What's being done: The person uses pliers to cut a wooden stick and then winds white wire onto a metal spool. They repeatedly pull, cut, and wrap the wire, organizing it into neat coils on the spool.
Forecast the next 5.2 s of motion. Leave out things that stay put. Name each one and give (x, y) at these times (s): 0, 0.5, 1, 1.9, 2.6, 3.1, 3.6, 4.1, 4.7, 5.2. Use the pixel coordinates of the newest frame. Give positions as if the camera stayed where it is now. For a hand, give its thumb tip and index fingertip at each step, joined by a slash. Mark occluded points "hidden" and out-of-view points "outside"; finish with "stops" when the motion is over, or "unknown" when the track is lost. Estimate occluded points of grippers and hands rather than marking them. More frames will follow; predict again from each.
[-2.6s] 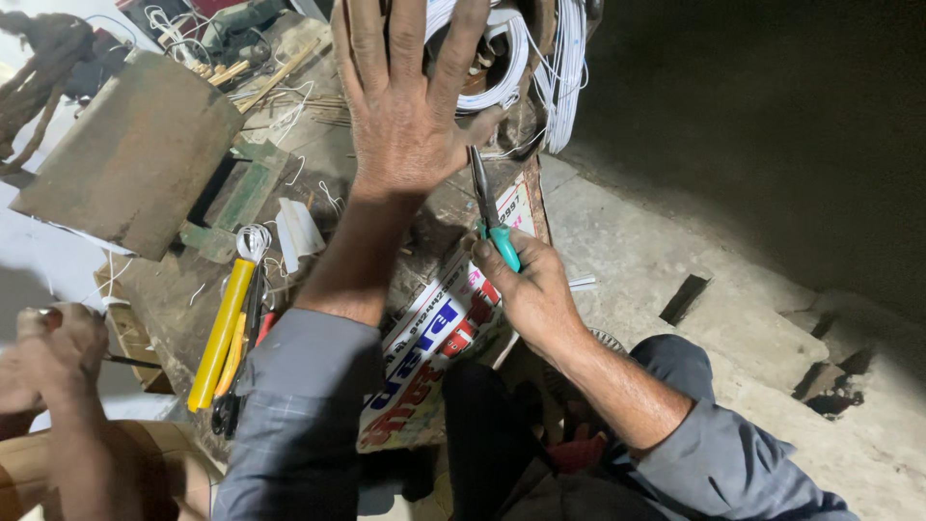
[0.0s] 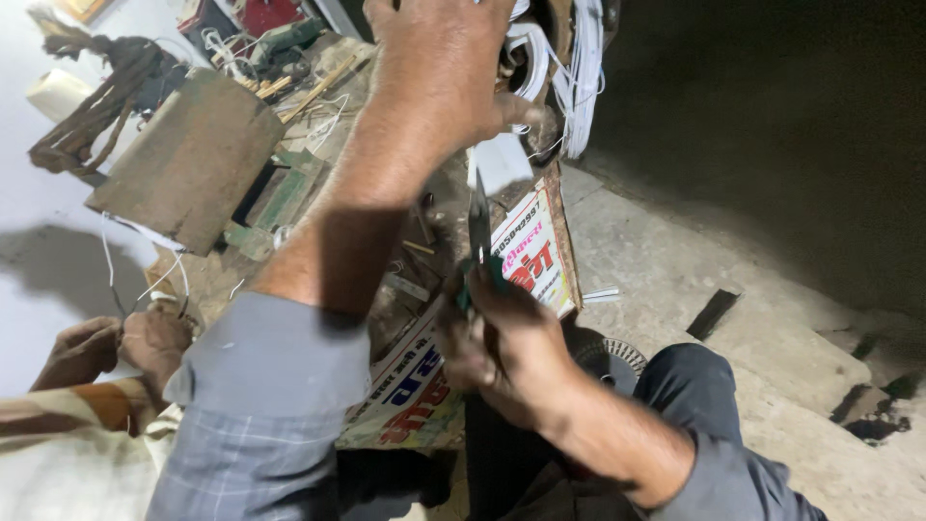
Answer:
teal-handled long-nose pliers: (482, 260) (407, 363) (419, 284) (593, 46) (576, 36) (635, 94) (773, 269) (518, 232) (430, 217) (440, 184)
folded white insulation sheet: (501, 162) (370, 299) hidden hidden (351, 234) stops
folded white insulation sheet: hidden hidden hidden hidden hidden (508, 81) (577, 166) (432, 231) (340, 225) (357, 202)
right hand: (476, 270)/(464, 306) (421, 388)/(424, 371) (419, 302)/(425, 310) (626, 81)/(652, 74) (613, 55)/(633, 42) (674, 126)/(688, 93) (751, 304)/(786, 273) (522, 256)/(544, 260) (442, 228)/(460, 223) (451, 202)/(468, 189)

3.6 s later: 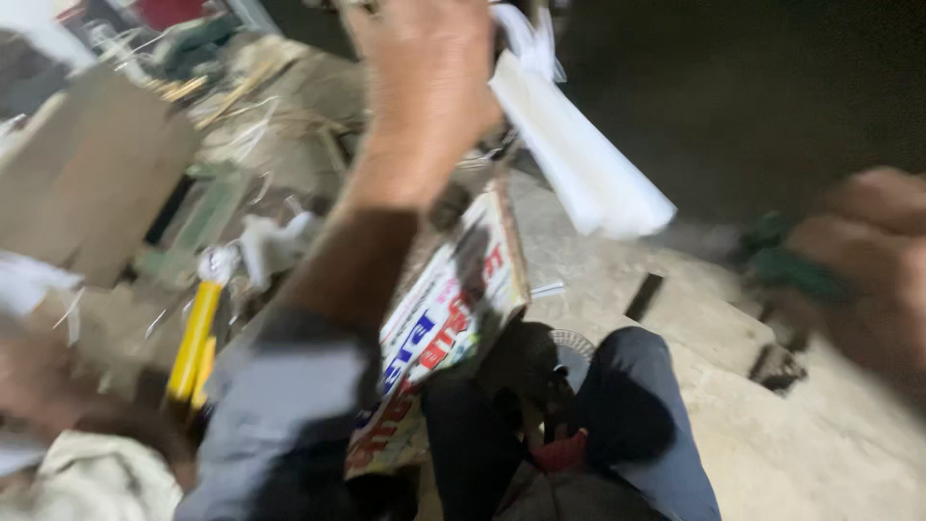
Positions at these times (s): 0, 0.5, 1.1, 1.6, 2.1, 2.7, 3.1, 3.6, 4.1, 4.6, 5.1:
teal-handled long-nose pliers: (752, 253) (495, 230) (398, 219) (403, 184) (413, 173) (406, 184) (400, 186) (427, 178) stops
folded white insulation sheet: (301, 232) (301, 232) (301, 232) (301, 232) (284, 250) (259, 282) (267, 251) (274, 270) stops
folded white insulation sheet: (579, 152) (407, 234) (291, 234) (307, 208) (303, 200) stops
thin bamboo wedge stick: hidden hidden hidden hidden hidden hidden hidden hidden (483, 161) (533, 113) (503, 73)
left hand: (489, 90)/outside (433, 131)/(427, 24) (346, 315)/(287, 279) (377, 286)/(335, 255) (371, 277)/(344, 262) (338, 259)/(332, 246) (304, 278)/(292, 277) (333, 274)/(335, 261) (412, 159)/(413, 146) (425, 101)/(385, 65) (435, 78)/(343, 3)
right hand: (731, 289)/(759, 256) (494, 258)/(515, 261) (401, 234)/(420, 228) (406, 206)/(423, 191) (413, 191)/(429, 189) (408, 201)/(420, 183) (401, 199)/(406, 179) (409, 242)/(404, 221) (506, 187)/(505, 162) (548, 130)/(548, 114) (542, 90)/(543, 85)

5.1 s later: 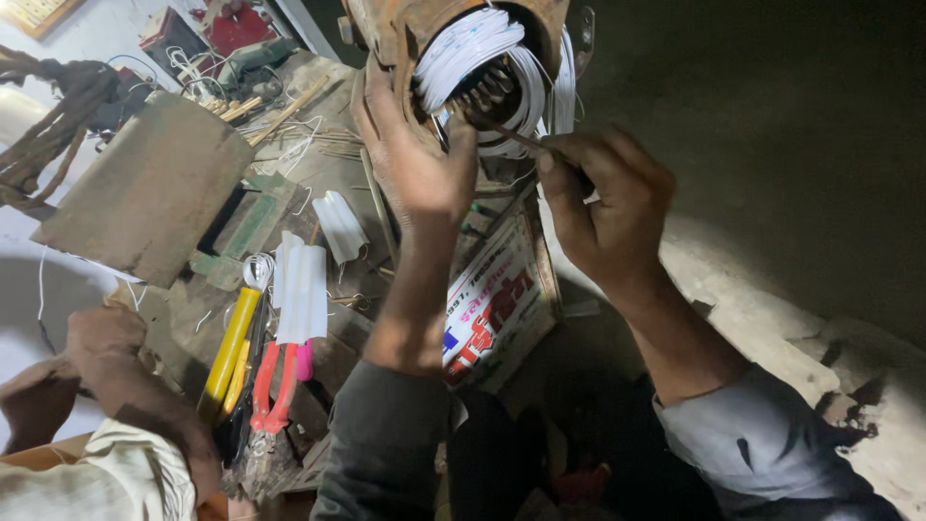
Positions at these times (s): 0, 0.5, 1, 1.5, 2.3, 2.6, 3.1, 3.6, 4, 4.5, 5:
teal-handled long-nose pliers: (472, 220) (472, 220) (472, 220) (472, 220) (472, 220) (472, 220) (472, 220) (472, 220) (435, 209) (452, 217) (485, 269)
long flat wooden stick: (380, 210) (380, 210) (380, 210) (380, 210) (380, 210) (380, 210) (380, 210) (380, 210) (380, 210) (376, 210) (362, 191)
thin bamboo wedge stick: (509, 135) (480, 130) (470, 135) (459, 161) (453, 139) (455, 138) (450, 134) hidden hidden hidden hidden
left hand: (456, 124)/(371, 61) (450, 134)/(364, 64) (446, 135)/(370, 66) (426, 152)/(387, 84) (429, 152)/(387, 87) (432, 153)/(386, 94) (429, 152)/(395, 119) (365, 208)/(325, 166) (365, 293)/(354, 271) (411, 246)/(382, 225) (353, 262)/(363, 234)
right hand: (547, 152)/(549, 146) (519, 157)/(520, 137) (488, 174)/(493, 152) (463, 165)/(474, 145) (463, 176)/(478, 165) (473, 167)/(483, 173) (462, 151)/(471, 150) (438, 249)/(450, 238) (443, 242)/(446, 217) (463, 239)/(470, 221) (487, 295)/(492, 253)

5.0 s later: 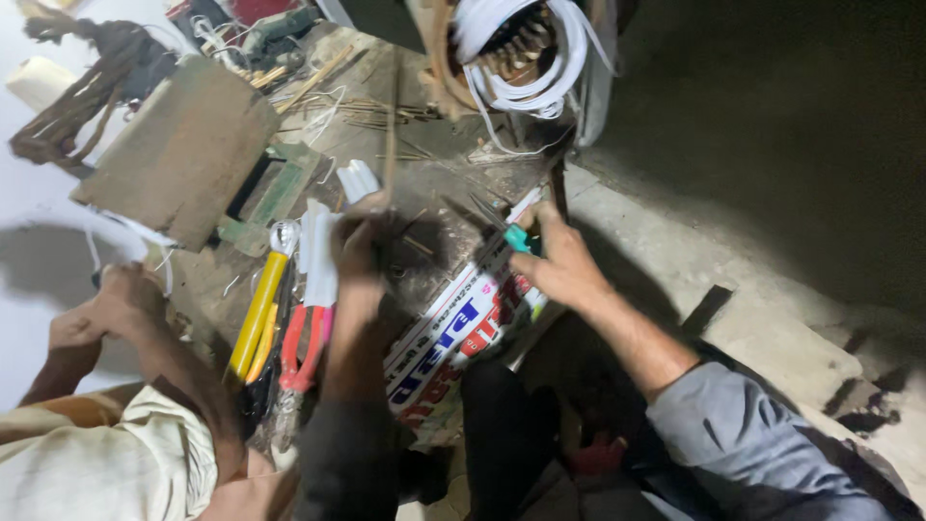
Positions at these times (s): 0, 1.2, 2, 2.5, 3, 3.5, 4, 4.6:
teal-handled long-nose pliers: (512, 234) (506, 298) (769, 425) outside outside outside outside outside
long flat wooden stick: (391, 152) (457, 216) (601, 355) (641, 352) (649, 348) (662, 356) (654, 345) (676, 353)
left hand: (379, 225)/(390, 198) (477, 245)/(462, 184) (702, 452)/(713, 450) (678, 439)/(745, 425) (685, 436)/(742, 409) (683, 429)/(753, 406) (681, 417)/(758, 401) (689, 429)/(755, 395)
right hand: (514, 260)/(520, 218) (487, 311)/(498, 297) (697, 421)/(785, 393) outside outside outside outside outside/(671, 489)

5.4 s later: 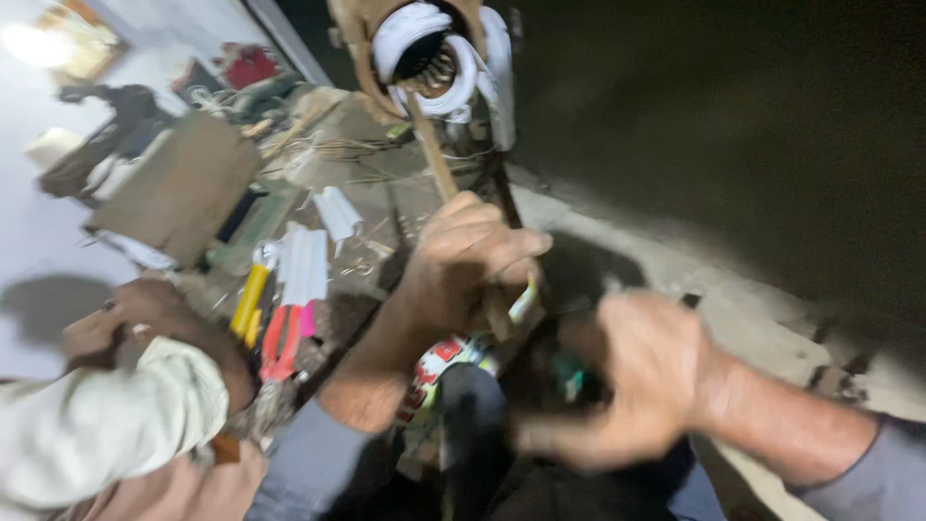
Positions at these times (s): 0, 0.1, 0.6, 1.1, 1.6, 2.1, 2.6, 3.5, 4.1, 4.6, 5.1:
teal-handled long-nose pliers: (567, 381) (572, 438) (579, 464) (583, 384) (552, 346) (549, 359) (521, 443) (425, 283) (378, 191) (383, 203) (386, 205)
long flat wooden stick: (450, 198) (452, 197) (463, 188) (483, 172) (466, 165) (460, 168) (465, 164) (318, 260) (264, 267) (285, 204) (288, 183)
left hand: (535, 283)/(545, 252) (534, 273)/(545, 243) (525, 272)/(535, 242) (544, 265)/(550, 247) (531, 260)/(543, 235) (521, 256)/(540, 234) (511, 357)/(520, 318) (456, 406)/(439, 367) (423, 413)/(400, 369) (398, 274)/(385, 265) (357, 196)/(360, 197)
right hand: (539, 388)/(530, 388) (538, 389)/(530, 386) (518, 398)/(532, 354) (534, 407)/(573, 347) (520, 360)/(566, 316) (503, 382)/(551, 335) (540, 466)/(526, 409) (463, 318)/(440, 268) (410, 210)/(397, 182) (406, 228)/(399, 203) (407, 233)/(405, 208)

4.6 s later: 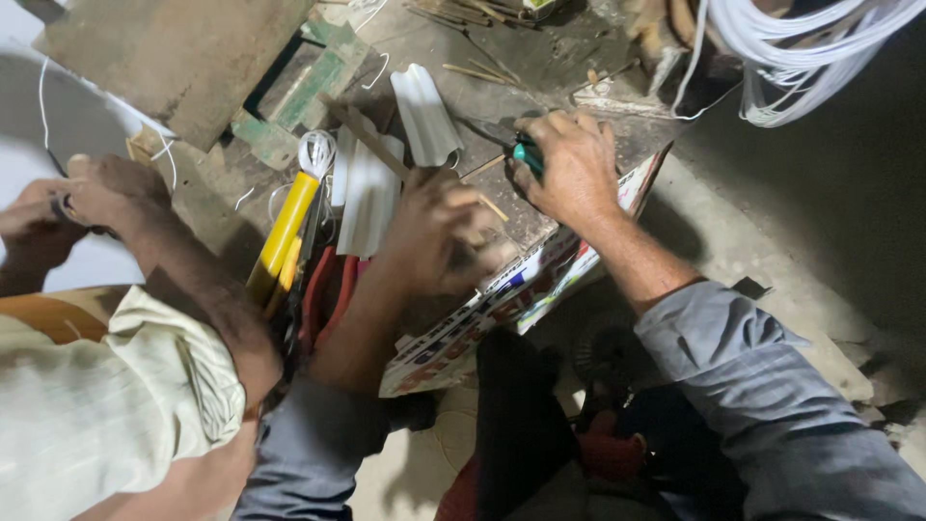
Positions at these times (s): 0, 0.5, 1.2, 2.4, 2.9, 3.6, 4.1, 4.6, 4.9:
teal-handled long-nose pliers: (519, 146) (517, 149) (520, 154) (647, 186) stops
long flat wooden stick: (405, 174) (416, 126) stops
thin bamboo wedge stick: hidden hidden (477, 75) (820, 51) outside outside outside outside hidden
left hand: (510, 261)/(489, 236) (460, 96)/(462, 97) (454, 89)/(457, 89) (651, 34)/(645, 6) outside outside outside outside outside
right hand: (519, 170)/(521, 130) (518, 177)/(526, 138) (509, 172)/(525, 136) (815, 116)/(838, 120) outside outside outside outside outside

